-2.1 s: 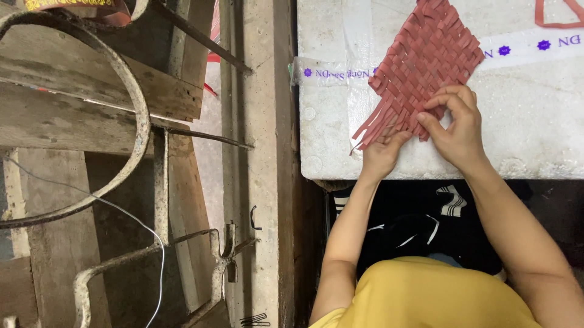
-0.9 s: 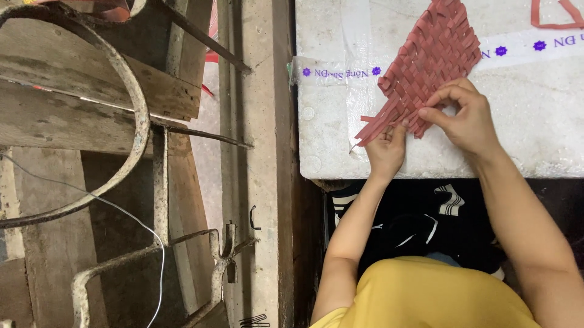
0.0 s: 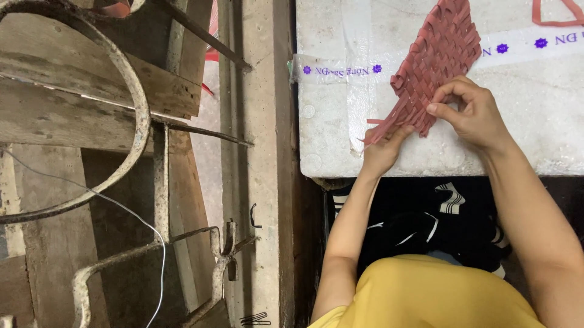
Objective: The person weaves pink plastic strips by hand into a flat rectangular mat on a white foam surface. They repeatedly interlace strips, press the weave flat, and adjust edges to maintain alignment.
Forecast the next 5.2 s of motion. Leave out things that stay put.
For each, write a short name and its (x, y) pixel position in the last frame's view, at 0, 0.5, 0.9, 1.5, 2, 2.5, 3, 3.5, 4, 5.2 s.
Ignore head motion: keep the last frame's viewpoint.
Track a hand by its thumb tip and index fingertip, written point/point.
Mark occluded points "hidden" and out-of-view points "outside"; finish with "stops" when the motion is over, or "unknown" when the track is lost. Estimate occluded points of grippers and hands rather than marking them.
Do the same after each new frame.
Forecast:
pink woven plastic mat: (436, 62) (439, 62) (433, 62) (425, 62) (419, 63) (424, 62) (429, 62) (428, 63) (432, 63) (441, 67)
left hand: (410, 126)/(413, 116) (423, 124)/(418, 116) (420, 119)/(413, 108) (409, 118)/(405, 108) (409, 110)/(409, 98) (410, 114)/(407, 122) (412, 115)/(412, 109) (411, 116)/(412, 106) (409, 116)/(410, 108) (414, 121)/(415, 116)
right hand: (428, 108)/(434, 104) (431, 109)/(438, 106) (428, 102)/(435, 93) (432, 91)/(437, 94) (429, 85)/(437, 84) (432, 89)/(437, 84) (434, 97)/(439, 90) (428, 106)/(432, 96) (431, 104)/(433, 95) (442, 114)/(434, 108)

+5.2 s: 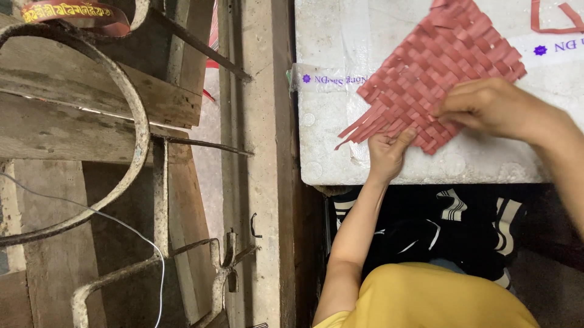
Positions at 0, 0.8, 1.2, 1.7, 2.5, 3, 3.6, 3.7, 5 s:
pink woven plastic mat: (441, 77) (473, 123) (446, 124) (459, 138) (460, 146) stops
left hand: (414, 131)/(416, 126) (419, 139)/(423, 130) (357, 125)/(412, 102) (408, 134)/(423, 124) (418, 135)/(427, 136) (424, 139)/(429, 143) (427, 140)/(431, 140) (427, 140)/(430, 143) (424, 141)/(431, 135)
right hand: (442, 124)/(434, 118) (449, 145)/(463, 141) (442, 131)/(438, 105) (444, 102)/(429, 81) (457, 135)/(454, 131) (451, 130)/(459, 131) (436, 130)/(445, 132) (438, 136)/(442, 127) (467, 94)/(459, 86)

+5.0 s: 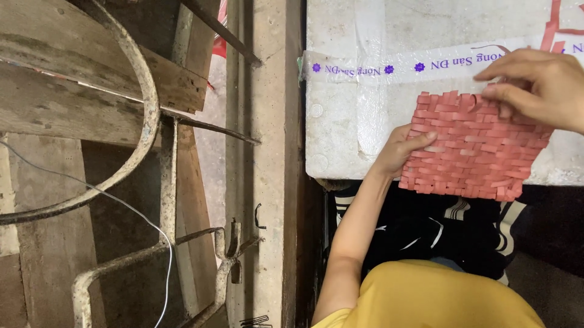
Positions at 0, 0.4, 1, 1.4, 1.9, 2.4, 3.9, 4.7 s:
pink woven plastic mat: (475, 144) (478, 146) (480, 146) (478, 146) (478, 147) (476, 152) (488, 101) (482, 109)
left hand: (435, 136)/(443, 131) (435, 138)/(445, 131) (436, 139)/(446, 132) (437, 140)/(445, 132) (438, 134)/(443, 113) (441, 136)/(449, 118) (422, 164)/(405, 120) (416, 164)/(405, 133)
right hand: (485, 90)/(477, 81) (479, 109)/(471, 104) (474, 101)/(467, 93) (471, 102)/(466, 104) (457, 102)/(456, 100) (435, 108)/(434, 103) (528, 123)/(546, 94) (518, 130)/(536, 101)

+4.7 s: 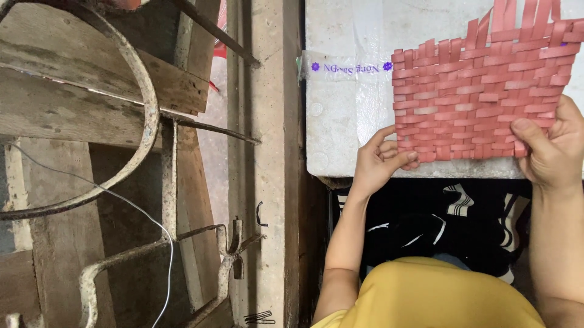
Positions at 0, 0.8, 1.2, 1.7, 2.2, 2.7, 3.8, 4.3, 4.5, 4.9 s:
pink woven plastic mat: (479, 100) (484, 98) (481, 102) (457, 116) (456, 114) (461, 80) (430, 104) (389, 100) (384, 95) (394, 98)
left hand: (414, 157)/(403, 127) (411, 154)/(410, 143) (410, 156)/(408, 150) (376, 110)/(357, 79) (425, 94)/(423, 57) (419, 76)/(424, 62) (335, 155)/(351, 143) (393, 157)/(390, 124) (396, 153)/(391, 123) (402, 160)/(394, 130)
right hand: (517, 120)/(535, 90) (520, 121)/(539, 98) (516, 122)/(531, 102) (495, 132)/(505, 116) (488, 131)/(497, 106) (510, 90)/(541, 53) (465, 159)/(479, 140) (504, 194)/(513, 130) (472, 184)/(479, 157) (447, 152)/(441, 145)

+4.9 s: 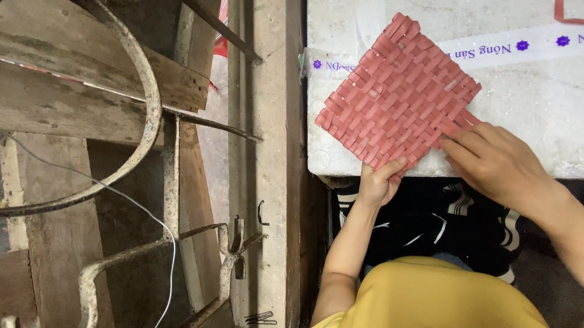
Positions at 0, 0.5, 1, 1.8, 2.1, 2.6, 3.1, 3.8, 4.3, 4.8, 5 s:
pink woven plastic mat: (397, 98) (394, 98) (412, 97) (397, 93) (400, 94) (407, 97) (422, 89) (410, 81) (405, 84) (402, 86) (399, 87)
left hand: (405, 160)/(396, 130) (400, 158)/(393, 127) (409, 162)/(406, 134) (408, 154)/(399, 130) (409, 153)/(398, 128) (415, 153)/(402, 129) (420, 150)/(411, 132) (413, 141)/(405, 114) (402, 144)/(395, 114) (401, 146)/(389, 116) (401, 148)/(389, 119)
right hand: (451, 153)/(445, 145) (451, 146)/(439, 145) (432, 153)/(444, 146) (436, 133)/(438, 137) (436, 135)/(440, 136) (440, 137)/(451, 140) (444, 134)/(452, 134) (469, 131)/(457, 127) (476, 146)/(470, 133) (451, 126)/(453, 100) (448, 128)/(443, 106)

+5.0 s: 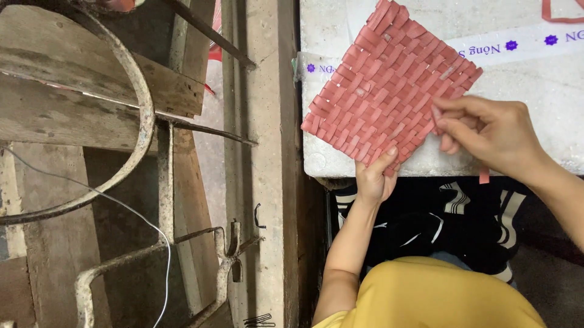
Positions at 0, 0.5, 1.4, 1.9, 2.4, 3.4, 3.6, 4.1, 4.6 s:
pink woven plastic mat: (391, 88) (392, 92) (389, 89) (406, 89) (409, 92) (406, 95) (403, 96) stops
left hand: (395, 148)/(383, 121) (403, 146)/(390, 125) (395, 144)/(376, 114) (401, 146)/(394, 124) (399, 149)/(400, 122) (402, 141)/(406, 119) (390, 129)/(382, 117) (417, 148)/(396, 122) (426, 136)/(394, 130)
right hand: (440, 129)/(435, 107) (438, 125)/(430, 119) (431, 132)/(431, 123) (433, 127)/(438, 126) (425, 143)/(418, 115) (429, 143)/(417, 112) (420, 145)/(406, 111) (417, 142)/(406, 109) (410, 116)/(405, 111)

